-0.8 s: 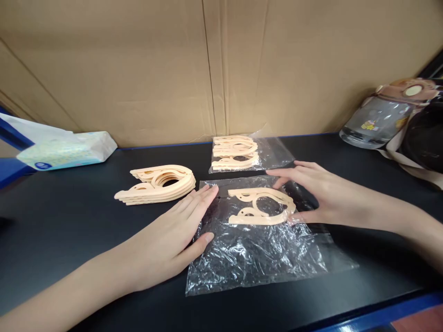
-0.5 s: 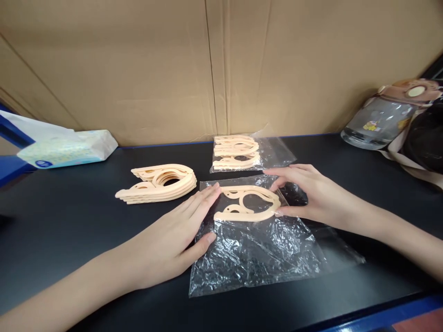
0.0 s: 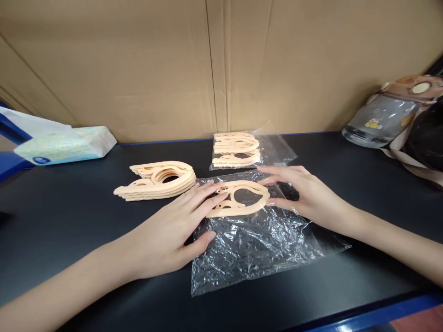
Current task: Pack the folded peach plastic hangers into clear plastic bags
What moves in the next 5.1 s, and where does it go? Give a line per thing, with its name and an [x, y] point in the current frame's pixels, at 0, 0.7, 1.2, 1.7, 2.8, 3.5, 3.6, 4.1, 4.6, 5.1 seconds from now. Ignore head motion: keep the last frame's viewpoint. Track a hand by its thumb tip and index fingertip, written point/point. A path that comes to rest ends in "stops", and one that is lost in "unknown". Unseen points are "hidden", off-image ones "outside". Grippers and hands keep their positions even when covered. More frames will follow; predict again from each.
clear plastic bag: [256, 232] [256, 232] [263, 226] stops
folded peach plastic hanger: [158, 176] [158, 176] [158, 176] [158, 176] [193, 185] [251, 217] [251, 215] [254, 221] [258, 217] [256, 214]
left hand: [213, 229]/[228, 195] [215, 231]/[235, 205] [208, 216]/[213, 198] [207, 212]/[214, 198] [193, 203]/[186, 163] [225, 238]/[221, 184] [224, 235]/[219, 183] [225, 234]/[223, 195] [229, 245]/[224, 188] [222, 233]/[226, 187]
right hand: [268, 200]/[257, 171] [265, 197]/[255, 171] [277, 193]/[265, 171] [275, 195]/[264, 172] [283, 188]/[274, 180] [272, 215]/[269, 224] [272, 213]/[268, 223] [272, 234]/[256, 189] [280, 195]/[268, 186] [279, 195]/[269, 185]

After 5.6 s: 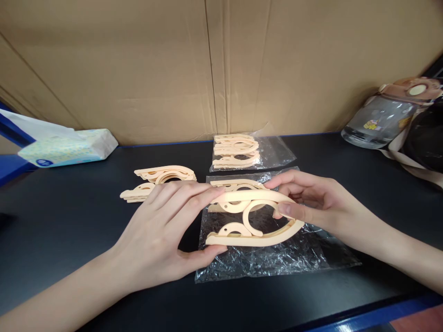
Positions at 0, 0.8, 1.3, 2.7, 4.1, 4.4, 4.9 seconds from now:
folded peach plastic hanger: [255, 219] [252, 221] [255, 227] [254, 227] [284, 222] [282, 234] [274, 233]
left hand: [217, 230]/[224, 192] [216, 231]/[227, 195] [222, 240]/[228, 201] [242, 245]/[248, 247] [210, 277]/[225, 203] stops
right hand: [276, 207]/[265, 191] [273, 214]/[260, 196] [265, 253]/[250, 209] [265, 249]/[250, 204] [296, 240]/[267, 193] [300, 247]/[264, 202] [293, 250]/[262, 201]

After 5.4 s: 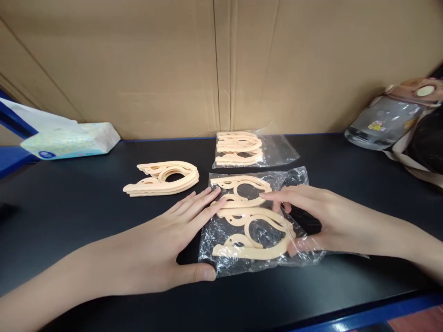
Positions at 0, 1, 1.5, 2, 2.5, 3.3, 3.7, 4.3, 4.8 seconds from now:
folded peach plastic hanger: [163, 175] [163, 175] [163, 175] [163, 175] [163, 175] [164, 176] [195, 181] [250, 231] [254, 220]
left hand: [213, 270]/[224, 199] [213, 266]/[225, 202] [215, 269]/[227, 204] [210, 244]/[222, 183] [176, 187]/[170, 146] [173, 180]/[169, 149] [197, 204]/[197, 155] [238, 253]/[239, 200] [229, 239]/[233, 185]
right hand: [289, 249]/[260, 193] [283, 203]/[269, 166] [282, 209]/[265, 172] [287, 185]/[276, 175] [287, 197]/[292, 179] [290, 182]/[294, 168] [291, 190]/[289, 179] [286, 241]/[301, 248] [285, 220]/[298, 232]

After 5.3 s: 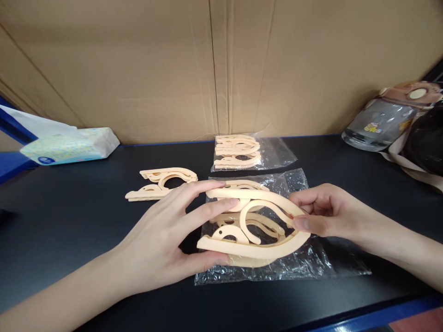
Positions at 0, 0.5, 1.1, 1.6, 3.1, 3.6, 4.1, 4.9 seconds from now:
clear plastic bag: [266, 231] [266, 231] [266, 231] [266, 231] [269, 239] [270, 241] [269, 239] [266, 237]
folded peach plastic hanger: [240, 191] [240, 191] [240, 191] [240, 191] [243, 206] hidden hidden hidden
folded peach plastic hanger: [246, 240] [246, 240] [246, 240] [246, 240] [255, 255] [258, 259] [256, 256] [253, 256]
folded peach plastic hanger: [253, 223] [251, 226] [264, 224] [345, 185] [247, 204] [242, 208] stops
left hand: [226, 247]/[237, 205] [224, 247]/[215, 206] [234, 248]/[224, 193] [203, 201]/[215, 179] [204, 199]/[215, 195] [208, 198]/[216, 197] [208, 200]/[217, 194] [213, 212]/[215, 202]
right hand: [288, 228]/[292, 235] [285, 229]/[291, 230] [284, 251]/[276, 182] [348, 188]/[338, 149] [277, 215]/[265, 170] [271, 219]/[256, 174] [269, 217]/[258, 179] [267, 218]/[259, 179]

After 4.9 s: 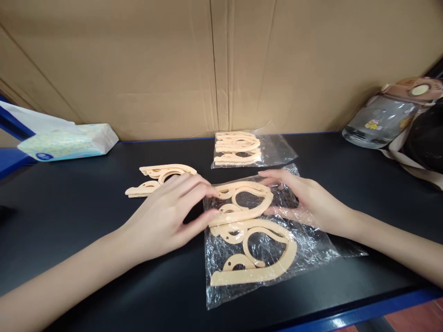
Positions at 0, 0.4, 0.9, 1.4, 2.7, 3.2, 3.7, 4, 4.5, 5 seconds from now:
clear plastic bag: [266, 232] [264, 227] [265, 225] [265, 225] [265, 225] [265, 221] [264, 219] [267, 212] [267, 206] [267, 204]
folded peach plastic hanger: [253, 251] [248, 244] [245, 241] [245, 241] [245, 241] [245, 241] [244, 238] [248, 229] [249, 221] [250, 218]
folded peach plastic hanger: [240, 202] [239, 197] [239, 195] [239, 195] [239, 195] [239, 195] [239, 194] [243, 187] [245, 181] [245, 179]
folded peach plastic hanger: [162, 179] [162, 179] [162, 179] [165, 178] [342, 175] [328, 218] [303, 227] [288, 222] [265, 217] [256, 215]
left hand: [213, 208]/[215, 198] [212, 210]/[205, 213] [177, 197]/[180, 156] [168, 185]/[170, 155] [203, 235]/[207, 200] unknown
right hand: [267, 214]/[259, 175] [268, 207]/[261, 173] [288, 186]/[276, 159] [292, 179]/[283, 156] [338, 192]/[346, 144] [339, 233]/[323, 196] [322, 243]/[299, 199] [318, 233]/[284, 195] [296, 235]/[271, 188] [291, 235]/[269, 193]

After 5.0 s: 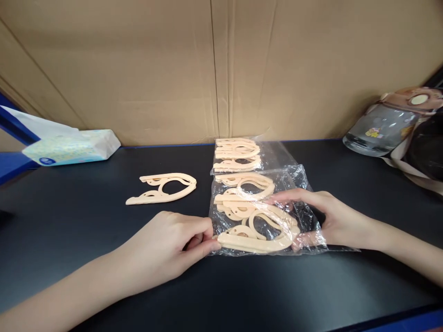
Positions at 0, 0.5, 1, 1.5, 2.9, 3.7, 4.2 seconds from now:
left hand: [217, 240]/[202, 253] [213, 241]/[201, 252] [209, 240]/[200, 241] [206, 217]/[209, 219] [211, 240]/[190, 252] [208, 240]/[193, 254] [198, 251]/[192, 261]
right hand: [291, 247]/[268, 202] [285, 244]/[267, 202] [286, 236]/[269, 204] [282, 238]/[266, 205] [280, 234]/[269, 203] [286, 233]/[272, 196] [289, 223]/[276, 184]

